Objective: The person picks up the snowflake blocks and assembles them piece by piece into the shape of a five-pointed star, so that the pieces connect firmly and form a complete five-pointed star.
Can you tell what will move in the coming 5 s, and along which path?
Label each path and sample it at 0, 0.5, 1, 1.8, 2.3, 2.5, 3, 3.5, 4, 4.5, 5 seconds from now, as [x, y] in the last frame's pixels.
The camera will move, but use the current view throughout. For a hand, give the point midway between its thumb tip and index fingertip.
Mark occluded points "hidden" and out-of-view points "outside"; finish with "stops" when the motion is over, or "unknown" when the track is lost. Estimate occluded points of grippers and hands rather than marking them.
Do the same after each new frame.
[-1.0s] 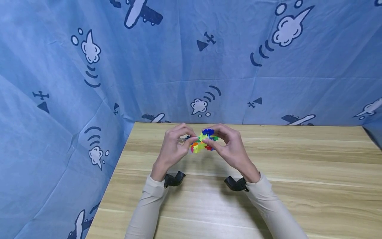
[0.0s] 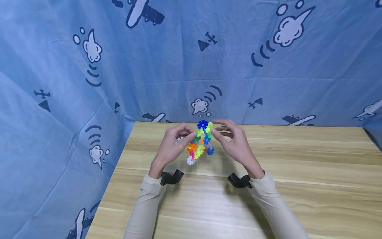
small blue and lime snowflake block cluster: [203, 127] [202, 130] [198, 130] [191, 128] [192, 128] [192, 127] [194, 128] [197, 128] [198, 129] [197, 128] [195, 130]
orange snowflake block: [202, 141] [202, 141] [202, 141] [209, 155] [222, 157] [227, 156] [217, 139] [210, 139] [209, 138] stops
right hand: [218, 127] [212, 135] [221, 128] [216, 158] [229, 158] [233, 158] [223, 144] [215, 144] [213, 143] stops

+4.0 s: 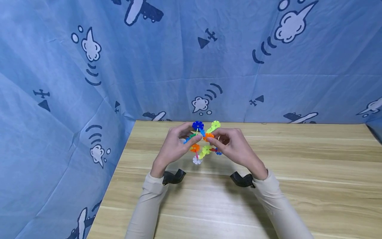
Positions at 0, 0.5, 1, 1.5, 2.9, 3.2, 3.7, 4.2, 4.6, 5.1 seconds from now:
small blue and lime snowflake block cluster: [199, 127] [197, 126] [195, 129] [196, 130] [196, 132] [193, 131] [187, 128] stops
orange snowflake block: [209, 137] [208, 135] [207, 136] [207, 138] [207, 142] [205, 140] [199, 134] stops
right hand: [214, 142] [212, 140] [212, 141] [211, 142] [214, 130] [213, 132] [216, 128] [216, 129] stops

